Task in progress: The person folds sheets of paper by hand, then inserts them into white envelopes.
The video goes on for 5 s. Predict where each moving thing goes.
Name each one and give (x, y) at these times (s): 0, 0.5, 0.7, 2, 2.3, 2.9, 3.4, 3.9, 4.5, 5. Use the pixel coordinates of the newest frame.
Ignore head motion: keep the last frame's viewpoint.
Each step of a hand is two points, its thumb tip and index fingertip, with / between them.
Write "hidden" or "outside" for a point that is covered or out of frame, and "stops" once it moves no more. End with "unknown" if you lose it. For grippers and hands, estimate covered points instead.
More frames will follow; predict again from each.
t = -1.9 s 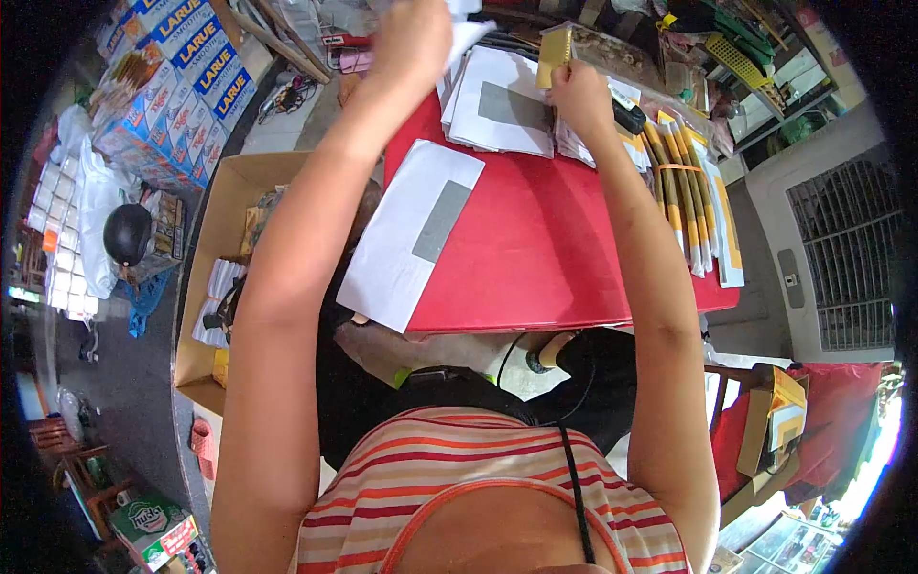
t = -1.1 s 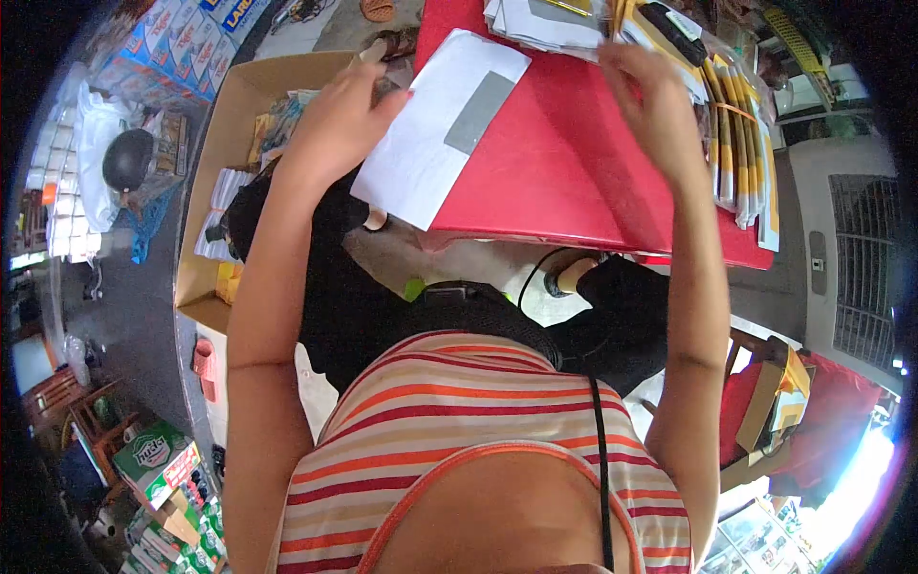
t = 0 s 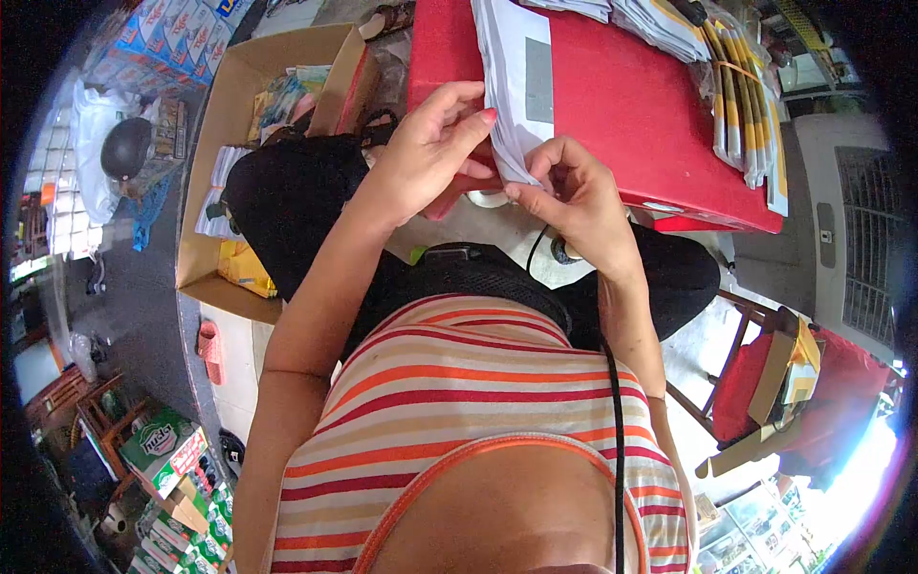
white paper sheet with silver square: (522, 89) (522, 90) (522, 90) (520, 88) (521, 88) (525, 88) (520, 90) (553, 100) (559, 100) (544, 111)
stack of white sheets with silver patch: (514, 90) (512, 91) (512, 91) (507, 90) (507, 90) (502, 94) (486, 99) (495, 103) (475, 85) (446, 82)
left hand: (490, 114)/(494, 94) (491, 121)/(490, 98) (489, 119)/(492, 96) (496, 127)/(493, 93) (489, 126)/(490, 98) (495, 123)/(490, 97) (486, 135)/(472, 94) (482, 123)/(483, 81) (499, 130)/(505, 88) (478, 140)/(506, 107)
right hand: (507, 191)/(532, 181) (506, 191)/(539, 170) (506, 190)/(540, 169) (505, 196)/(516, 151) (504, 199)/(513, 154) (522, 185)/(526, 177) (511, 196)/(528, 188) (585, 180)/(573, 149) (596, 199)/(590, 176) (623, 212)/(611, 192)

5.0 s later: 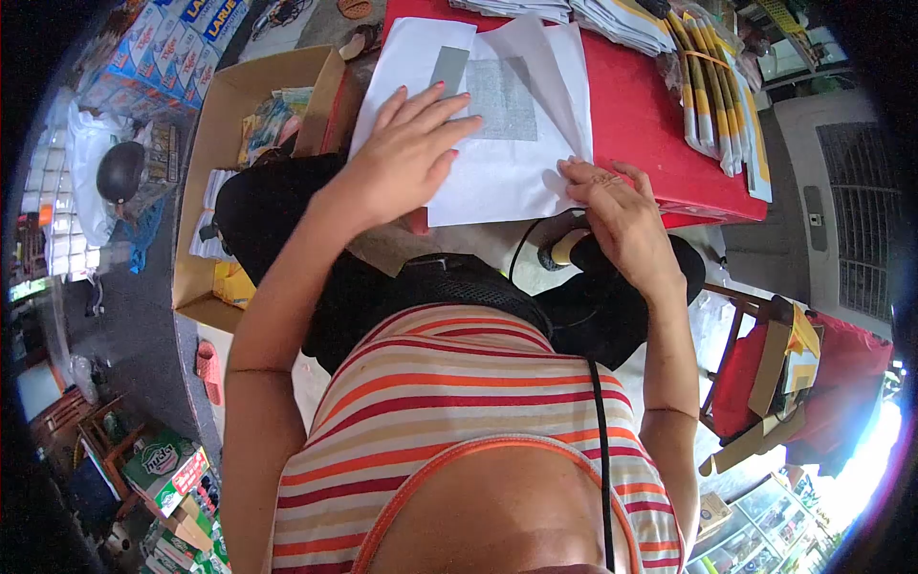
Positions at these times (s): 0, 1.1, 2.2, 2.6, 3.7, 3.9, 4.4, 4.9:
white paper sheet with silver square: (509, 118) (522, 110) (508, 99) (509, 98) (536, 93) (538, 89) stops
left hand: (444, 151)/(469, 117) (448, 154)/(439, 116) (540, 215)/(542, 147) (534, 215)/(542, 150) (584, 199)/(578, 147) (593, 163)/(589, 140) (600, 152)/(600, 106) (581, 134)/(560, 81)
right hand: (592, 210)/(577, 190) (596, 147)/(612, 159) (580, 134)/(596, 139) (581, 136)/(582, 107) (590, 59)/(607, 57) (597, 59)/(605, 55) (611, 63)/(609, 55) (617, 72)/(613, 68)

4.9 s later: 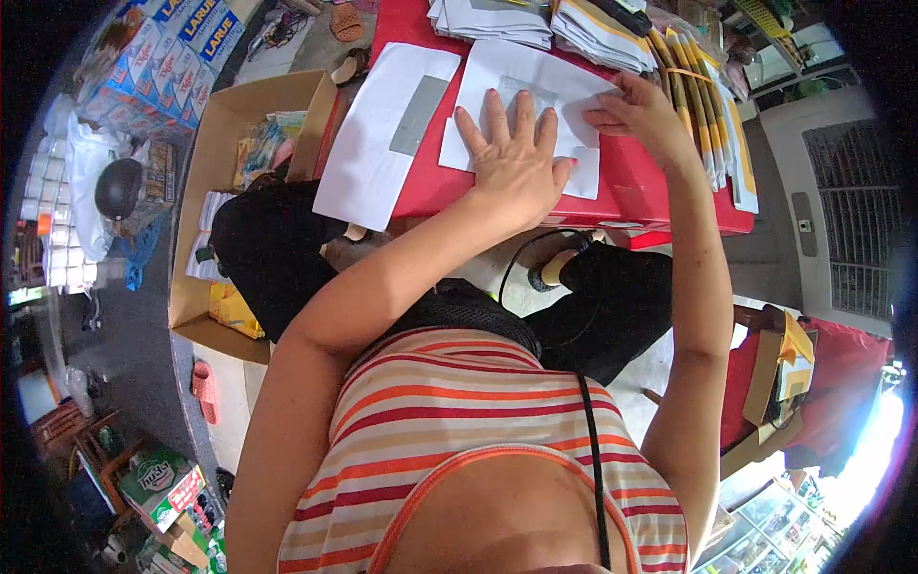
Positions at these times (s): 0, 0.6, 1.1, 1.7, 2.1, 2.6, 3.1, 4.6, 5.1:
white paper sheet with silver square: (526, 112) (533, 136) (533, 134) (533, 130) (532, 130) (533, 130) (535, 131) (526, 162) (524, 165)
left hand: (563, 159)/(542, 107) (527, 132)/(504, 113) (486, 122)/(500, 96) (483, 131)/(494, 107) (480, 130)/(489, 107) (477, 117)/(488, 95) (488, 114)/(495, 103) (466, 236)/(492, 156) (474, 221)/(486, 144)
right hand: (598, 95)/(595, 90) (600, 151)/(581, 126) (595, 148)/(585, 126) (600, 139)/(588, 122) (603, 128)/(591, 108) (597, 134)/(583, 112) (595, 130)/(585, 111) (615, 183)/(598, 148) (549, 152)/(549, 124)

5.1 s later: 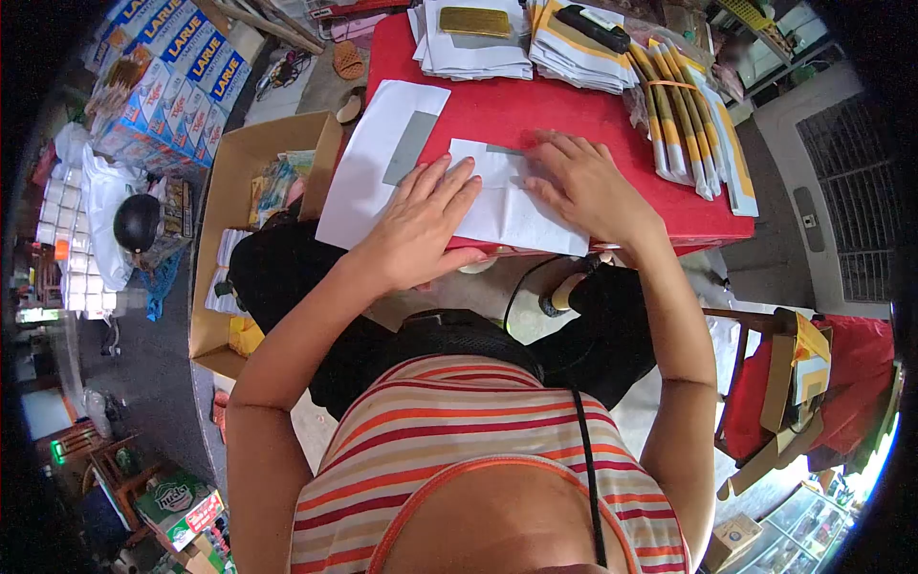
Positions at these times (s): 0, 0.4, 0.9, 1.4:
white paper sheet with silver square: (514, 197) (517, 233) (453, 169) (508, 1)
left hand: (470, 254)/(476, 179) (443, 257)/(479, 216) (366, 129)/(400, 105) outside
right hand: (536, 182)/(535, 154) (541, 219)/(514, 195) (529, 52)/(527, 34) (493, 0)/(504, 2)

